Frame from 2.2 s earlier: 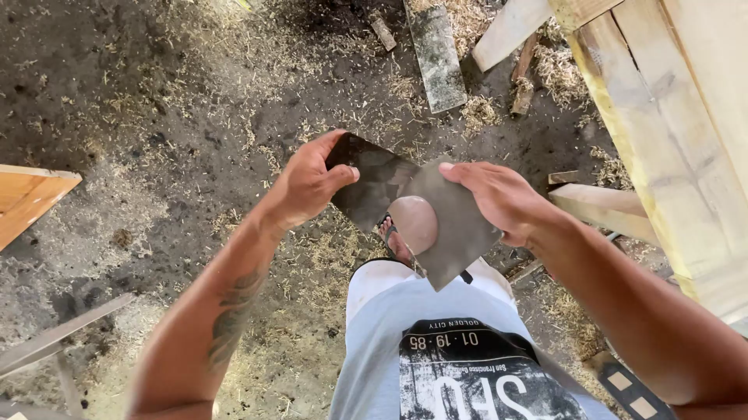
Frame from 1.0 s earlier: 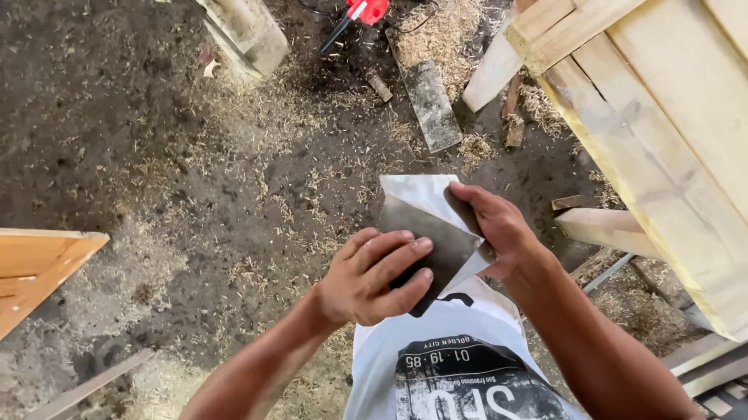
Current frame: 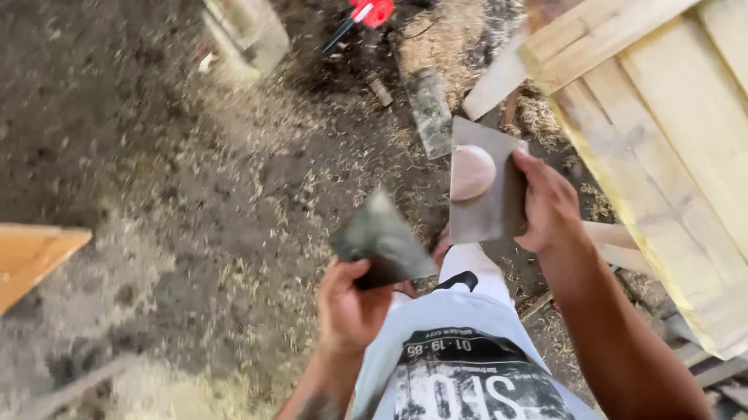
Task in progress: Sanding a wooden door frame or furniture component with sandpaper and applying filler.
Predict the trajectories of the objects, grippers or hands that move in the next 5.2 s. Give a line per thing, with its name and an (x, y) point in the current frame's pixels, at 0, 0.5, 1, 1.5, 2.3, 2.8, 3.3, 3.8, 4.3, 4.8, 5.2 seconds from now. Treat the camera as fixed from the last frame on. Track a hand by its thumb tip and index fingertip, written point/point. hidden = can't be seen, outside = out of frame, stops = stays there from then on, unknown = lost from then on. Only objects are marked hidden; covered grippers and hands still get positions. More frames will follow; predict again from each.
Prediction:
metal scraper blade with pink filler: (486, 182) (513, 167) (575, 126) (568, 147) (558, 307) (547, 308) (570, 277) (590, 256) (599, 256) (544, 293) (543, 294)
plain metal spreader blade: (381, 243) (367, 172) (579, 43) (579, 84) (600, 122) (562, 121) (560, 110) (649, 191) (602, 163) (584, 111) (549, 115)
left hand: (360, 264)/(366, 246) (356, 175)/(356, 149) (551, 64)/(601, 50) (556, 91)/(584, 105) (592, 117)/(602, 125) (546, 135)/(572, 136) (546, 119)/(569, 120) (619, 191)/(649, 217) (584, 154)/(599, 182) (572, 104)/(587, 111) (531, 129)/(560, 127)
right hand: (524, 152)/(498, 159) (553, 138)/(521, 144) (626, 111)/(588, 108) (617, 148)/(587, 139) (587, 322)/(572, 305) (576, 320)/(558, 302) (604, 286)/(583, 269) (633, 248)/(602, 244) (636, 249)/(601, 240) (577, 291)/(554, 279) (578, 292)/(555, 281)

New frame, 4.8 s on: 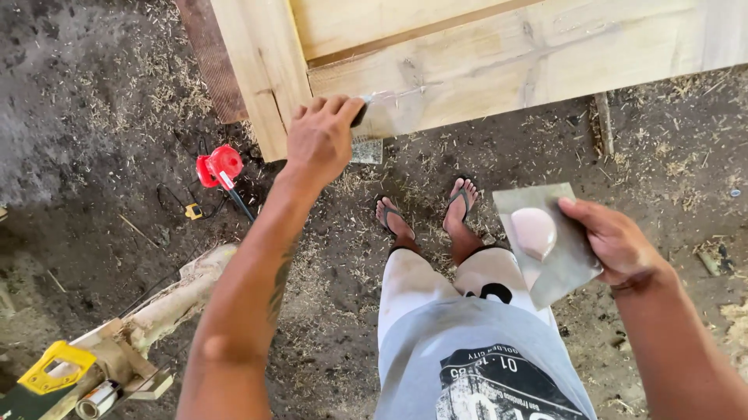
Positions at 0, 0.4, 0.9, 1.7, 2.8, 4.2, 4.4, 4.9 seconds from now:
metal scraper blade with pink filler: (546, 241) (546, 244) (506, 229) (518, 228) (486, 224) (460, 305) (445, 301) (425, 281)
plain metal spreader blade: (356, 112) (351, 137) (425, 250) (321, 129) (396, 222) (400, 93) (357, 103) (296, 132)
left hand: (344, 127)/(358, 107) (361, 158)/(369, 130) (415, 280)/(455, 264) (310, 148)/(329, 119) (423, 270)/(414, 235) (387, 88)/(404, 101) (345, 106)/(365, 115) (281, 126)/(302, 132)
right hand: (567, 204)/(539, 214) (568, 205)/(541, 215) (519, 177)/(497, 198) (535, 184)/(515, 203) (502, 185)/(476, 201) (496, 307)/(476, 288) (481, 302)/(464, 281) (461, 278)/(442, 262)

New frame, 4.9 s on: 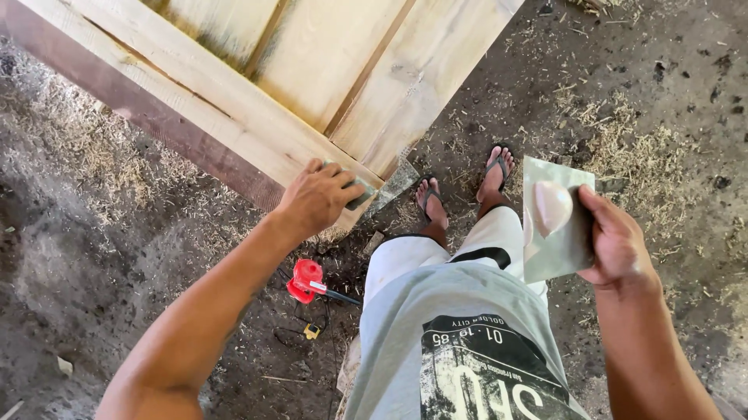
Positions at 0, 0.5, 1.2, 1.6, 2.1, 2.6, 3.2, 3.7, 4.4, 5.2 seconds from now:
metal scraper blade with pink filler: (557, 219) (476, 211) (461, 217) (472, 207) (500, 237) (531, 239) (478, 290) (456, 295) (440, 289) (447, 302)
plain metal spreader blade: (355, 191) (351, 222) (354, 258) (414, 289) (442, 296) (354, 209) (359, 175) (359, 222) (343, 221) (326, 159)
left hand: (343, 196)/(360, 188) (342, 241)/(361, 207) (370, 280)/(368, 264) (415, 332)/(442, 286) (431, 330)/(469, 294) (336, 208)/(368, 197) (352, 191)/(375, 180) (342, 235)/(372, 231) (314, 215)/(360, 218) (317, 168)/(342, 163)
right hand: (589, 189)/(557, 192) (495, 171)/(458, 184) (488, 169)/(455, 191) (507, 164)/(474, 177) (529, 192)/(496, 205) (564, 206)/(525, 211) (514, 281)/(490, 269) (497, 278)/(473, 268) (475, 267)/(450, 266) (481, 283)/(460, 278)

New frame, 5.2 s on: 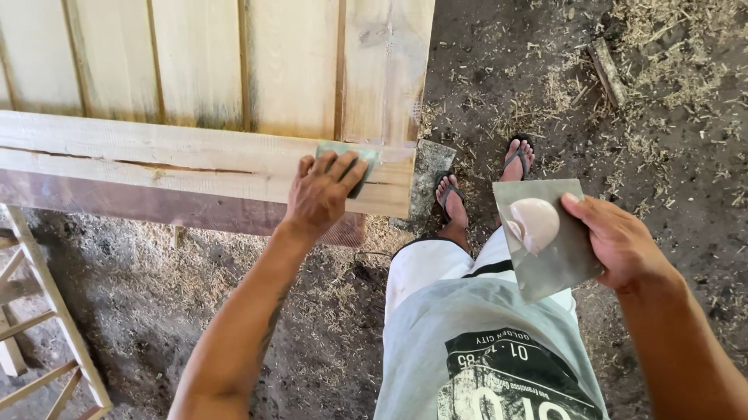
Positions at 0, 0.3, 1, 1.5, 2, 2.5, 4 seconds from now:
metal scraper blade with pink filler: (547, 237) (544, 238) (512, 230) (494, 230) (493, 224) (551, 225) (503, 174)
plain metal spreader blade: (348, 166) (342, 166) (348, 195) (435, 256) (426, 255) (333, 147) (394, 232)
left hand: (345, 179)/(364, 161) (332, 185)/(357, 163) (362, 214)/(362, 191) (449, 284)/(457, 268) (417, 289)/(455, 269) (329, 162)/(348, 141) (407, 257)/(408, 232)
right hand: (573, 194)/(547, 204) (572, 194)/(544, 205) (535, 191)/(511, 203) (515, 188)/(484, 203) (518, 180)/(495, 198) (579, 186)/(551, 194) (509, 136)/(474, 154)

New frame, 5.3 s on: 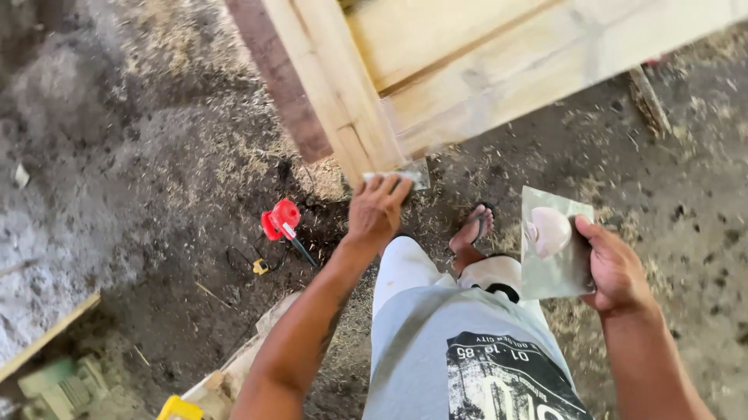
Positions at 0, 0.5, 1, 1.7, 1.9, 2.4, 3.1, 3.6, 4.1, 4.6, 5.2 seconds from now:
metal scraper blade with pink filler: (556, 244) (492, 226) (402, 201) (487, 199) (503, 196) (450, 171) (359, 206) (392, 256) (411, 293) (428, 321) (392, 324)
plain metal spreader blade: (392, 183) (395, 269) (356, 226) (376, 265) (375, 273) (384, 260) (285, 273) (312, 281) (325, 306) (357, 157) (363, 158)
left hand: (399, 199)/(407, 177) (430, 309)/(415, 295) (382, 272)/(372, 236) (365, 288)/(377, 251) (358, 296)/(360, 254) (385, 290)/(403, 250) (277, 297)/(305, 270) (293, 310)/(327, 291) (312, 320)/(344, 320) (345, 163)/(369, 164) (346, 165)/(373, 169)

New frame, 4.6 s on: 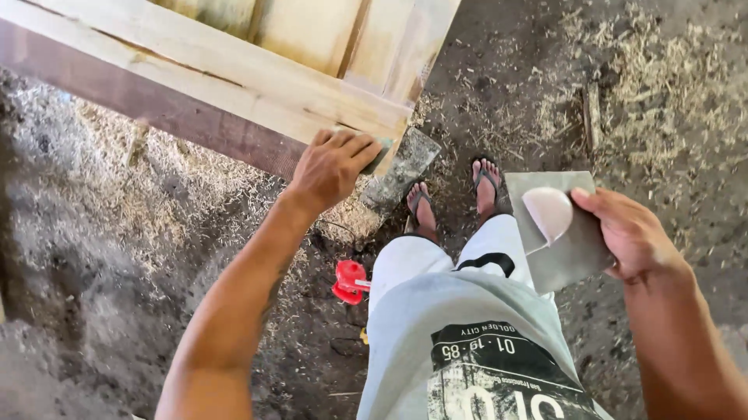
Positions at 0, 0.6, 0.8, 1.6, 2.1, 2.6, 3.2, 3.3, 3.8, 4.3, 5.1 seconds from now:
metal scraper blade with pink filler: (559, 229) (529, 264) (527, 266) (478, 250) (473, 253) (494, 241) (501, 252) (499, 251) (428, 208) (481, 181) (620, 101)
plain metal spreader blade: (363, 149) (368, 149) (352, 161) (402, 246) (365, 236) (326, 143) (314, 132) (313, 126) (380, 230) (320, 163) (376, 157)
left hand: (358, 163)/(378, 146) (360, 169)/(385, 151) (346, 174)/(370, 160) (382, 269)/(422, 260) (353, 255)/(382, 251) (317, 151)/(331, 134) (315, 150)/(333, 132) (317, 143)/(331, 121) (394, 261)/(396, 247) (316, 177)/(315, 151) (388, 167)/(377, 142)
right hand: (586, 193)/(567, 208) (558, 234)/(535, 235) (556, 234)/(535, 235) (499, 208)/(475, 216) (492, 214)/(468, 225) (530, 199)/(498, 209) (540, 215)/(515, 220) (536, 210)/(511, 214) (460, 170)/(424, 182) (523, 150)/(459, 159) (656, 40)/(609, 67)

